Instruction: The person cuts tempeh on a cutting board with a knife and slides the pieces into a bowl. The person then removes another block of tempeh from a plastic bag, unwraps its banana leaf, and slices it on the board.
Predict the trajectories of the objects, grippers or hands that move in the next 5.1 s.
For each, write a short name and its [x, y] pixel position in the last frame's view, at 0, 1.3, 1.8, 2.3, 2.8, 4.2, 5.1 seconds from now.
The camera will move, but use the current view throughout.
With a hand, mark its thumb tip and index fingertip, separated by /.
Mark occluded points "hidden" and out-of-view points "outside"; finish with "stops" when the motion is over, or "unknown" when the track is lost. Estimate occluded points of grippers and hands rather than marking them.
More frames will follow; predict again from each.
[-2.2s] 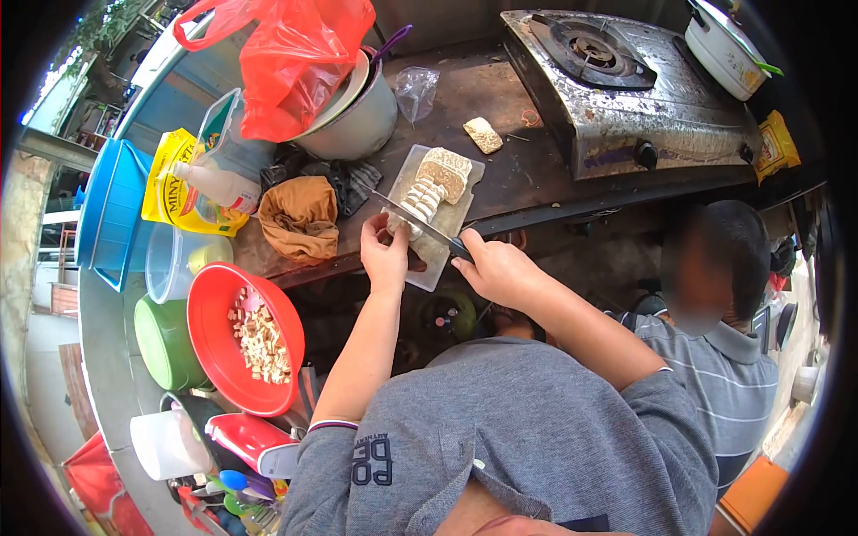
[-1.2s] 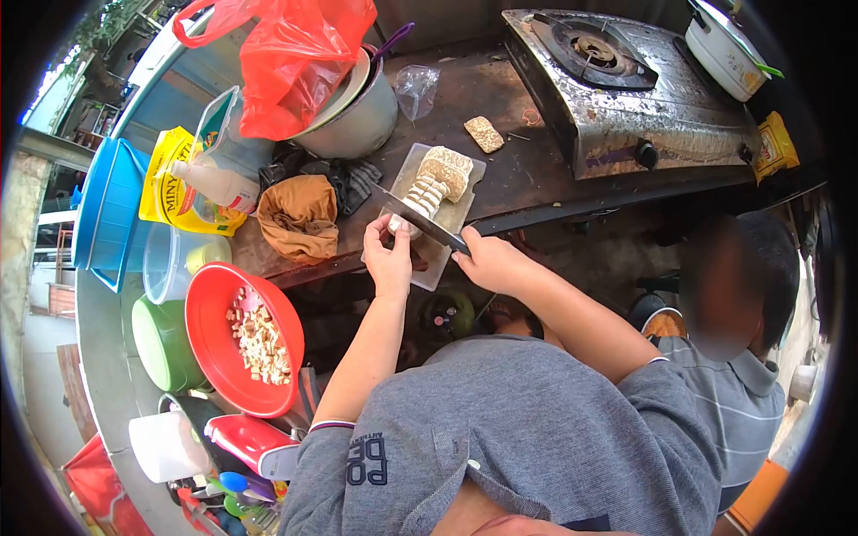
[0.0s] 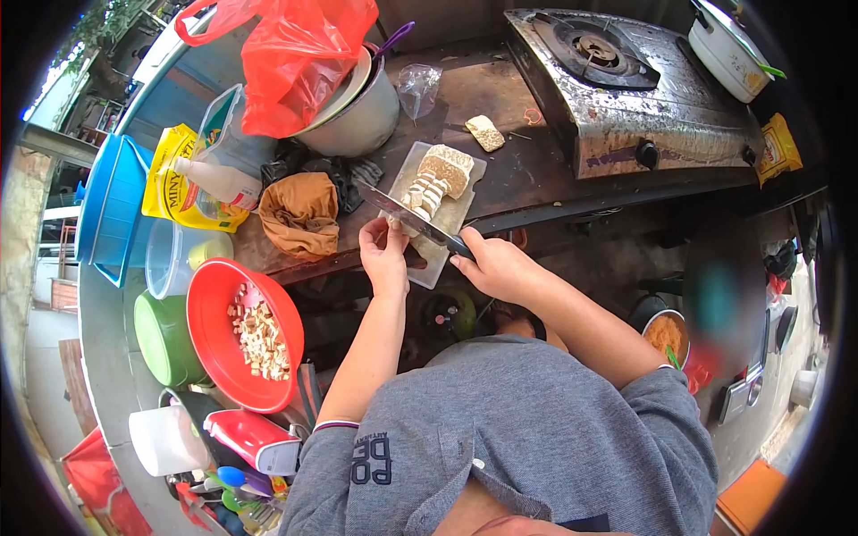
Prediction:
cleaver with black handle: [417, 222] [420, 209] [473, 144] [497, 143] [436, 124] [417, 156] [448, 122]
translucent plastic cutting board: [433, 214] [433, 214] [429, 204] [428, 203] [418, 213] [425, 243] [416, 253]
sliced tempeh strips: [422, 200] [425, 197] [423, 202] [429, 197] [421, 201] [421, 234] [409, 244]
stacked tempeh slabs: [446, 169] [446, 169] [446, 169] [446, 169] [444, 171] [440, 193] [452, 181]
left hand: [394, 220]/[389, 220] [400, 217]/[387, 215] [450, 227]/[394, 202] [454, 226]/[405, 188] [398, 261]/[361, 265] [424, 296]/[399, 258] [408, 313]/[385, 275]
right hand: [457, 260]/[470, 247] [458, 238]/[469, 236] [503, 206]/[505, 203] [521, 196]/[523, 193] [465, 169]/[470, 145] [458, 201]/[455, 177] [471, 184]/[473, 160]

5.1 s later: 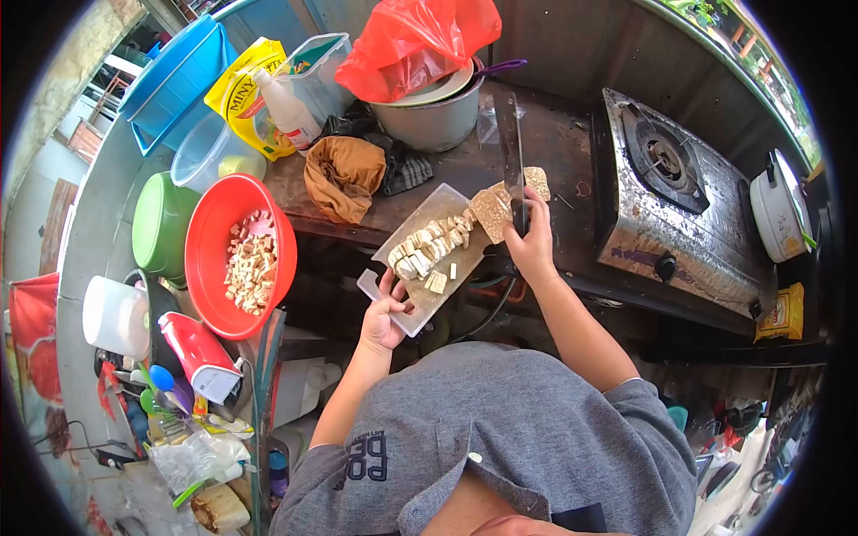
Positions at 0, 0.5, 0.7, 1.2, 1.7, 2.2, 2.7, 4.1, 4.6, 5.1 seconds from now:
cleaver with black handle: [513, 161] [540, 174] [532, 181] [533, 188] [577, 187] [484, 160] [491, 184] [509, 211] [481, 211] [467, 211]
translucent plastic cutting board: [429, 259] [366, 258] [272, 266] [171, 259] [432, 231] [459, 221] stops
sliced tempeh strips: [429, 248] [348, 249] [243, 262] hidden hidden hidden hidden hidden hidden hidden
stacked tempeh slabs: [492, 212] [500, 216] [492, 231] [490, 241] [532, 234] [483, 213] [467, 214] [449, 217] [454, 213] [459, 215]
left hand: [398, 308]/[393, 265] [334, 329]/[321, 281] [259, 336]/[237, 294] [175, 301]/[152, 277] [400, 258]/[396, 223] [485, 237]/[466, 164] [471, 224]/[464, 197] [437, 219]/[423, 208] [449, 212]/[440, 198] [451, 204]/[440, 200]
right hand: [507, 222]/[518, 202] [517, 228]/[525, 210] [511, 241]/[518, 223] [511, 252]/[515, 233] [552, 247]/[558, 227] [504, 226]/[509, 201] [517, 236]/[519, 214] [528, 257]/[535, 247] [497, 256]/[511, 254] [486, 261]/[504, 261]

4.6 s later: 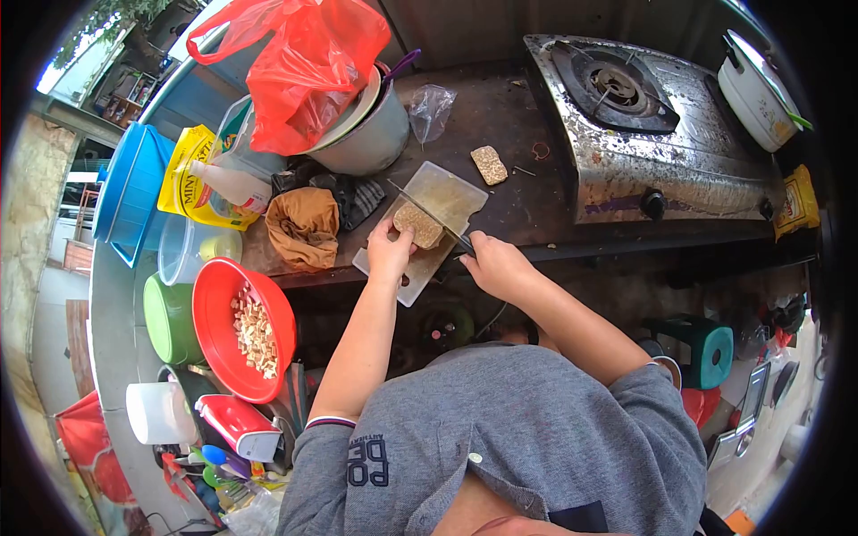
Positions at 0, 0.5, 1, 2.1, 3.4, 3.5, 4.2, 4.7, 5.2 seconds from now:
cleaver with black handle: [434, 218] [416, 227] [412, 223] [460, 217] [449, 233] stops
left hand: [410, 226]/[399, 214] [408, 219]/[399, 218] [410, 220]/[398, 217] [435, 240]/[405, 211] [430, 240]/[420, 216] [430, 238]/[419, 215] [426, 241]/[418, 221] [423, 241]/[412, 222] [417, 244]/[406, 224]
right hand: [465, 257]/[480, 249] [451, 269]/[470, 263] [446, 259]/[459, 251] [491, 257]/[508, 251] [483, 274]/[497, 268] [484, 273]/[500, 267] [479, 279]/[494, 274] [476, 281]/[494, 274] [477, 274]/[494, 266]

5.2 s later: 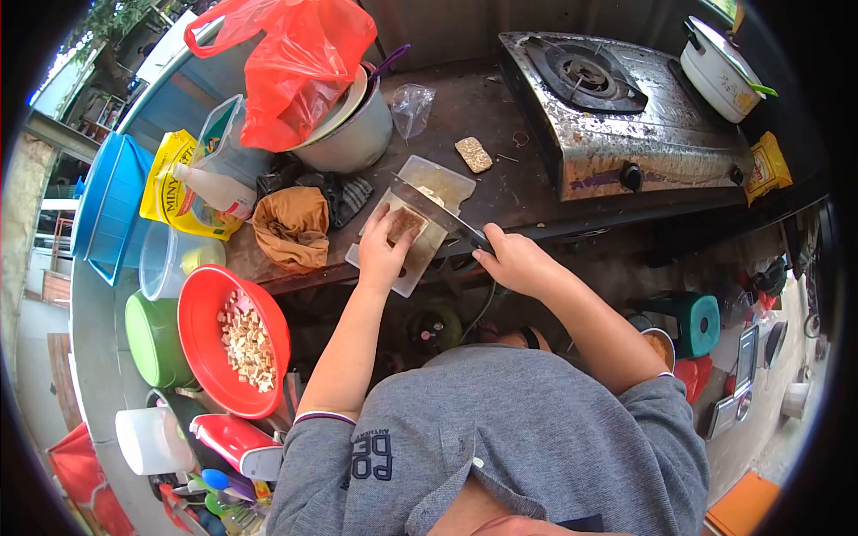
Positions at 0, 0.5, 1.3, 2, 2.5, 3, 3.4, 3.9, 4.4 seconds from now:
cleaver with black handle: [440, 214] [434, 223] [432, 224] [428, 229] [421, 239] [417, 239] [420, 235] [411, 245] [421, 237]
left hand: [413, 232]/[400, 213] [413, 233]/[403, 216] [409, 238]/[399, 221] [405, 241]/[394, 225] [403, 240]/[396, 228] [399, 242]/[392, 230] [402, 241]/[394, 229] [393, 232]/[385, 231] [393, 229]/[384, 228]
right hand: [477, 253]/[492, 245] [470, 261]/[486, 253] [468, 263]/[484, 256] [463, 269]/[479, 262] [458, 278]/[472, 270] [457, 280]/[473, 271] [456, 272]/[473, 265] [453, 288]/[469, 281] [453, 274]/[469, 271]

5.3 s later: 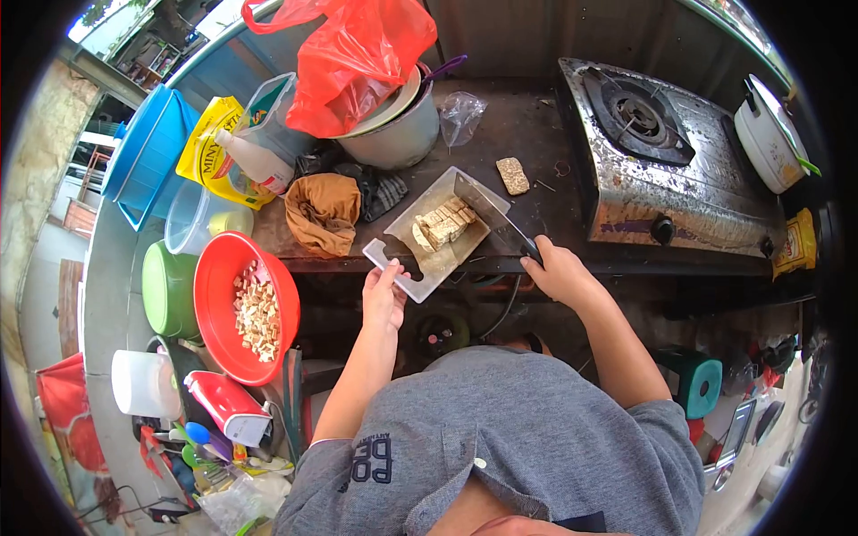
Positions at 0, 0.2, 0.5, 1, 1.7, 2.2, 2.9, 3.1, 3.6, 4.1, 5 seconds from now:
cleaver with black handle: [493, 217] [497, 216] [495, 215] [394, 235] [265, 285] [256, 345] [282, 229] [411, 214] [473, 219] [442, 218] [447, 218]
translucent plastic cutting board: [437, 234] [443, 237] [443, 239] [344, 276] [183, 329] [145, 419] [260, 380] [353, 326] [433, 236] [440, 236] [440, 236]
red plastic bag: [358, 62] [358, 62] [358, 62] [358, 62] [358, 62] [358, 62] [358, 62] [358, 62] [358, 62] [356, 36] [370, 69]
stacked tempeh slabs: [444, 224] [449, 227] [448, 228] [346, 260] hidden hidden hidden hidden hidden hidden hidden
left hand: [395, 262]/[391, 263] [418, 276]/[417, 252] [419, 286]/[412, 246] [340, 337]/[319, 290] [208, 355]/[191, 330] [188, 445]/[159, 426] [256, 424]/[244, 376] [319, 364]/[326, 315] [385, 244]/[364, 220] [393, 68]/[398, 17] [350, 96]/[336, 109]
right hand: [525, 260]/[541, 256] [531, 261]/[546, 256] [532, 260]/[547, 252] [447, 275]/[461, 254] [301, 316]/[316, 298] [272, 340]/[273, 329] [325, 287]/[343, 267] [460, 287]/[473, 271] [517, 265]/[526, 243] [486, 244]/[484, 223] [411, 70]/[411, 65]

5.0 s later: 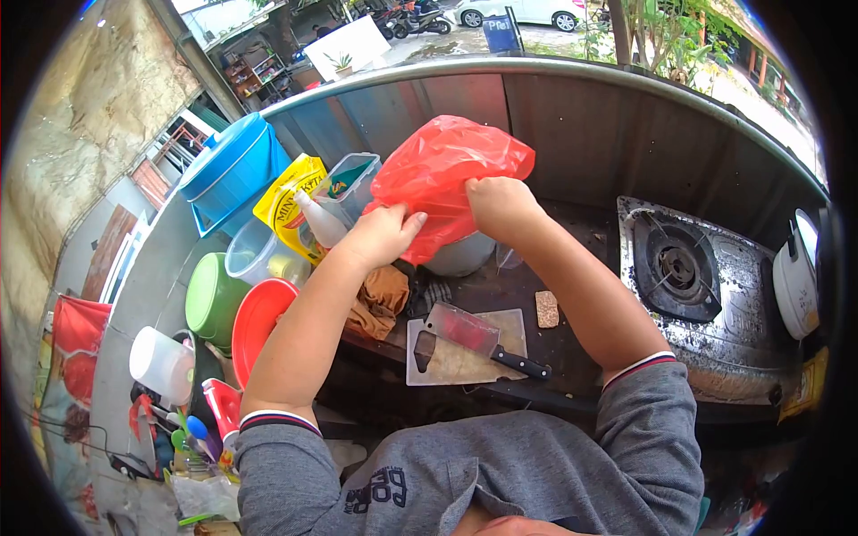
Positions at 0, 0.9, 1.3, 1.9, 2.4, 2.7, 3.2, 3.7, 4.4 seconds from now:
red plastic bag: [445, 177] [453, 214] [457, 197] [439, 200] [460, 186] [450, 207] stops
tempeh block wrapped in green banana leaf: hidden hidden hidden [403, 193] [369, 188] [327, 252] [410, 372] [447, 354] [460, 358]
brown leaf-wrapped packet: hidden [437, 203] [452, 189] [441, 190] [431, 190] [431, 190] hidden hidden hidden
left hand: [417, 218]/[404, 222] [407, 230]/[401, 200] [431, 217]/[425, 185] [408, 154]/[408, 158] [330, 189]/[375, 185] [293, 260]/[340, 235] [404, 410]/[392, 353] [430, 358]/[441, 344] [445, 369]/[457, 345]
right hand: [476, 204]/[477, 197] [504, 255]/[524, 211] [517, 219]/[541, 164] [498, 264]/[503, 204] [490, 228]/[487, 183] [493, 288]/[485, 248] [511, 373]/[512, 351] [496, 361]/[499, 340] [463, 379]/[473, 343]

